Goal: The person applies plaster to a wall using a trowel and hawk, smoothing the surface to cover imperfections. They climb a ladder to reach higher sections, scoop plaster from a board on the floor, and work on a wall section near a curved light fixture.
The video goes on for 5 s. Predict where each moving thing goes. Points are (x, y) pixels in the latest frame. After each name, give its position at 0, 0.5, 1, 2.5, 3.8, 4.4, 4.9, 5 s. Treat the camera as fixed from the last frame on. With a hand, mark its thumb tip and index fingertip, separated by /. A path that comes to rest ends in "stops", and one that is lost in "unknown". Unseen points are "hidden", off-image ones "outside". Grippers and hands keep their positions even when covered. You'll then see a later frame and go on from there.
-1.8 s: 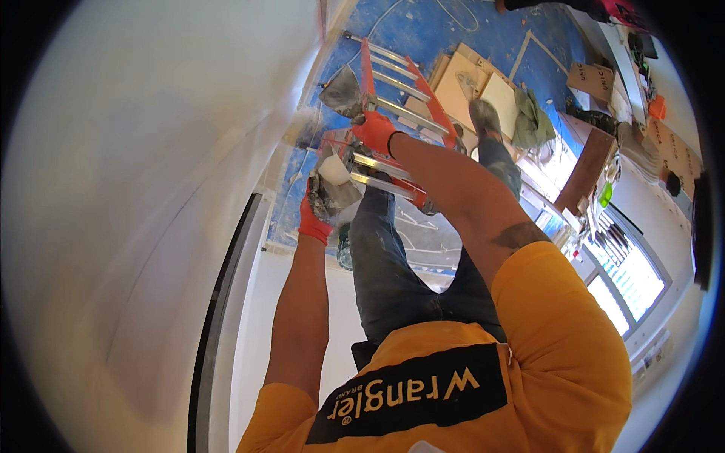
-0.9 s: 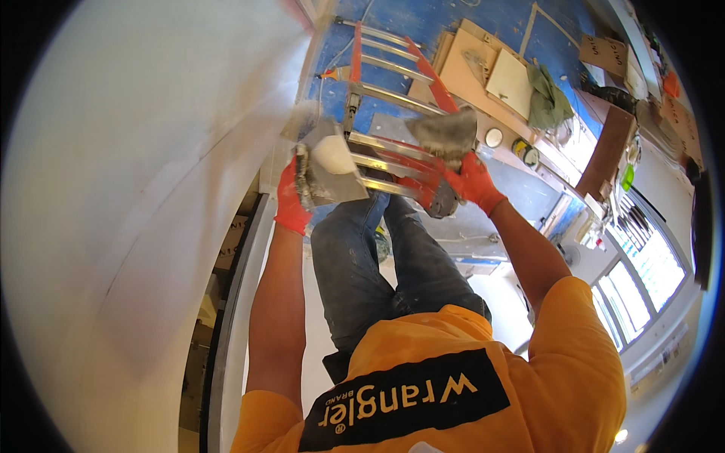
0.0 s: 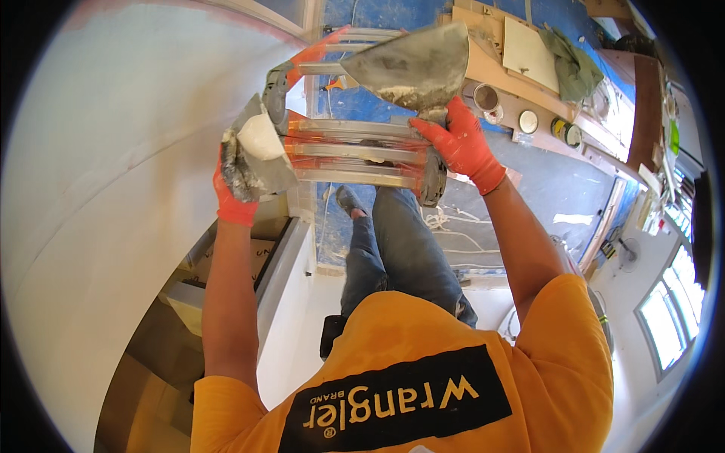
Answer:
rectangular steel plastering trowel: (258, 149) (220, 141) (268, 270) (510, 211) (520, 254) (477, 281) (486, 298) (496, 299)
left hand: (224, 143)/(230, 130) (199, 161)/(189, 131) (253, 278)/(253, 264) (506, 212)/(512, 190) (510, 262)/(513, 244) (460, 297)/(461, 281) (471, 317)/(474, 301) (481, 317)/(486, 302)
right hand: (419, 128)/(418, 114) (431, 84)/(413, 80) (494, 256)/(493, 231) (467, 273)/(461, 277) (554, 181)/(554, 174) (505, 209)/(502, 201) (521, 199)/(520, 192) (525, 200)/(524, 192)

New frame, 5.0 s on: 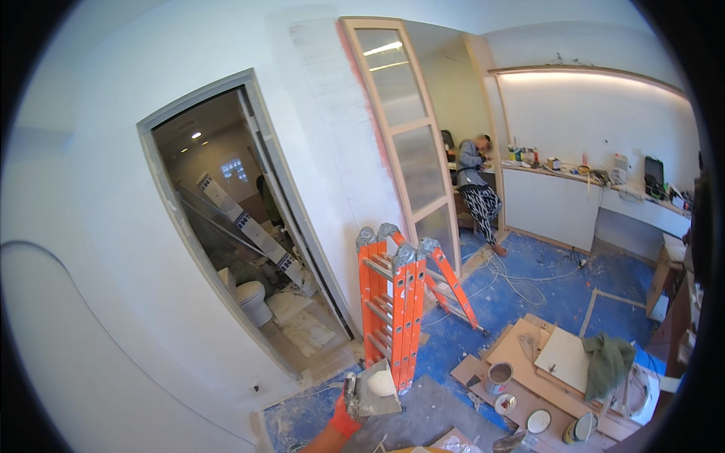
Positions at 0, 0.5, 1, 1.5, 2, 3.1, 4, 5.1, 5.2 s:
rectangular steel plastering trowel: (374, 391) (405, 393) (418, 433) outside outside outside (448, 452) (430, 412) (427, 415)
wide triangular putty knife: hidden outside outside outside outside (452, 450) outside outside outside
left hand: (348, 377)/(365, 374) (387, 375)/(403, 377) (420, 411)/(423, 417) outside/(408, 452) (400, 449)/(411, 446) (417, 447)/(423, 445) (451, 439)/(455, 444) (438, 399)/(438, 403) (435, 402)/(436, 411)

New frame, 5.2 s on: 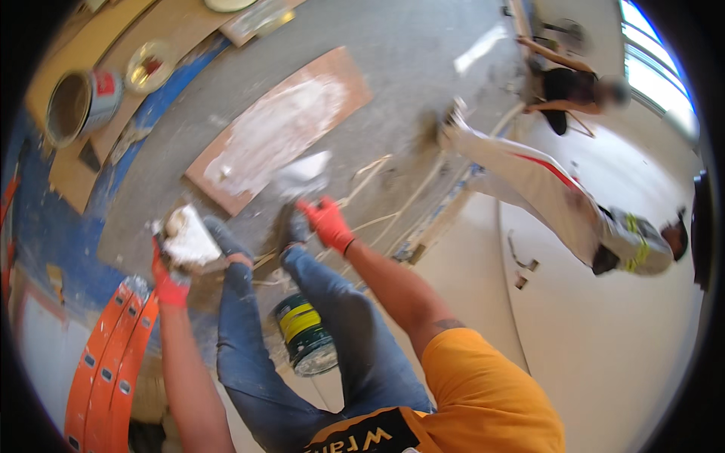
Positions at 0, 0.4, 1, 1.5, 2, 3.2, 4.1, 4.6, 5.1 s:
rectangular steel plastering trowel: (188, 240) (218, 203) (202, 222) (136, 336) hidden hidden (223, 378) (236, 133) (281, 247)
wide triangular putty knife: (301, 181) (369, 67) (425, 110) (507, 232) (512, 173) (462, 217) (303, 341) (295, 161) (432, 333)
plaster-smeared plywood board: (280, 129) (278, 130) (295, 157) (384, 284) (498, 308) (426, 193) hidden hidden hidden
left hand: (157, 234)/(174, 219) (189, 207)/(201, 198) (173, 226)/(188, 209) (58, 323)/(87, 279) unknown
right hand: (301, 203)/(311, 209) (354, 79)/(354, 80) (420, 134)/(413, 130) (499, 247)/(489, 235) (502, 191)/(488, 176) (449, 228)/(437, 215) (326, 352)/(324, 340) (327, 167)/(328, 153) (424, 380)/(454, 358)

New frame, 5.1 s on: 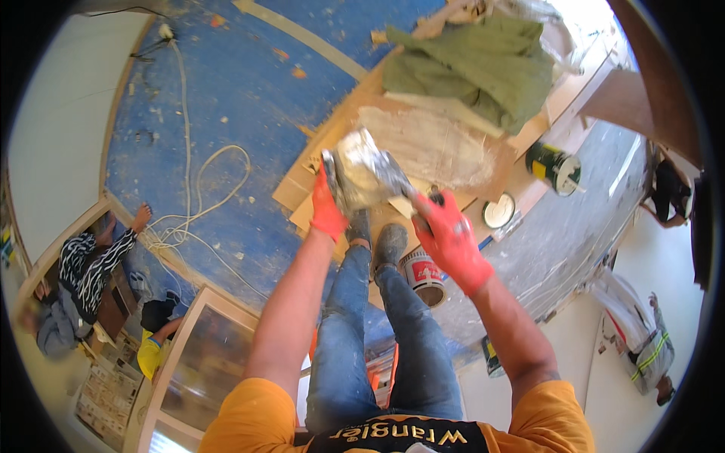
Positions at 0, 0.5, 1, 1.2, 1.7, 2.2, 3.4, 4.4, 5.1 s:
rectangular steel plastering trowel: (356, 171) hidden hidden hidden hidden (22, 234) hidden hidden hidden

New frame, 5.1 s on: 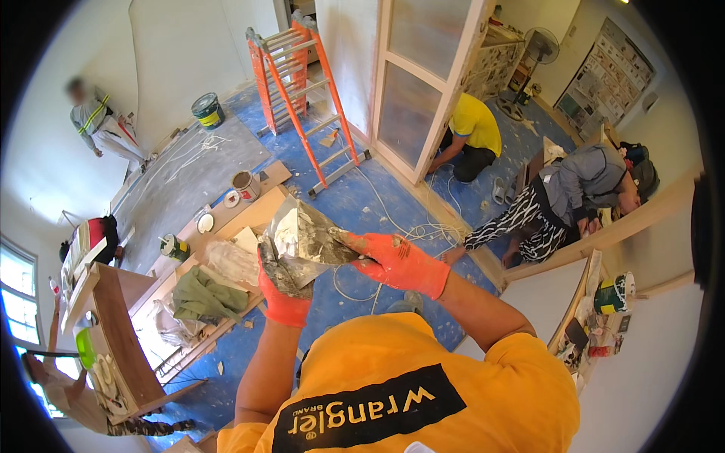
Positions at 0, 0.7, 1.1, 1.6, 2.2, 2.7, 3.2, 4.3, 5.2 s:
rectangular steel plastering trowel: (285, 249) (424, 221) (440, 217) (389, 227) (427, 213) (433, 216) (306, 219) (311, 265) (315, 262)
wide triangular putty knife: (313, 236) (451, 207) (477, 210) (432, 198) (429, 239) (422, 254) (451, 233) (327, 352) (382, 275)
left hand: (263, 242)/(282, 224) (399, 211)/(415, 206) (408, 207)/(430, 197) (355, 228)/(374, 208) (393, 206)/(411, 192) (401, 207)/(416, 195) (304, 225)/(289, 211) (264, 337)/(299, 304) (289, 267)/(330, 231)
right hand: (358, 265)/(340, 234) (448, 240)/(443, 229) (455, 245)/(452, 242) (412, 245)/(407, 240) (424, 247)/(421, 242) (426, 268)/(422, 259) (448, 254)/(446, 256) (400, 334)/(366, 341) (458, 275)/(426, 285)

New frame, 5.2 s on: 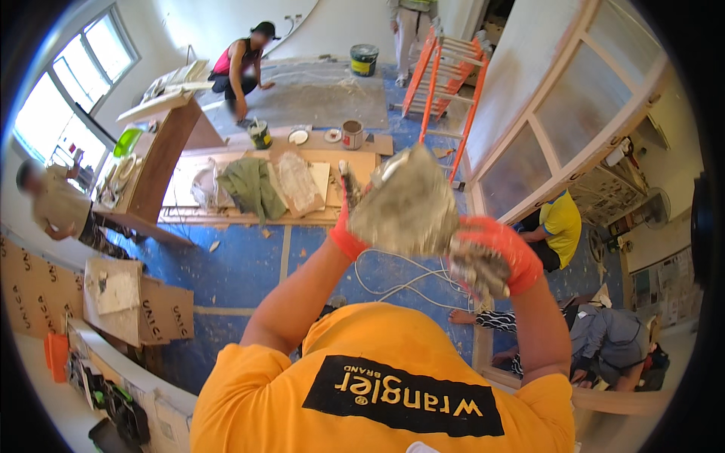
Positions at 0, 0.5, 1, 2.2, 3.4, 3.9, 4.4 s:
rectangular steel plastering trowel: (365, 187) (409, 171) (375, 203) (356, 162) (451, 106) (469, 170) (518, 224)
wide triangular putty knife: (410, 210) (372, 227) (378, 179) (415, 171) (483, 144) (491, 200) (526, 239)
left hand: (342, 176)/(394, 174) (359, 174)/(387, 177) (397, 202)/(406, 180) (314, 155)/(352, 139) (414, 95)/(444, 98) (461, 141)/(477, 151) (517, 200)/(522, 210)
right hand: (469, 259)/(438, 249) (424, 265)/(404, 246) (421, 195)/(412, 210) (447, 204)/(432, 207) (487, 184)/(478, 172) (491, 225)/(502, 201) (520, 267)/(530, 252)

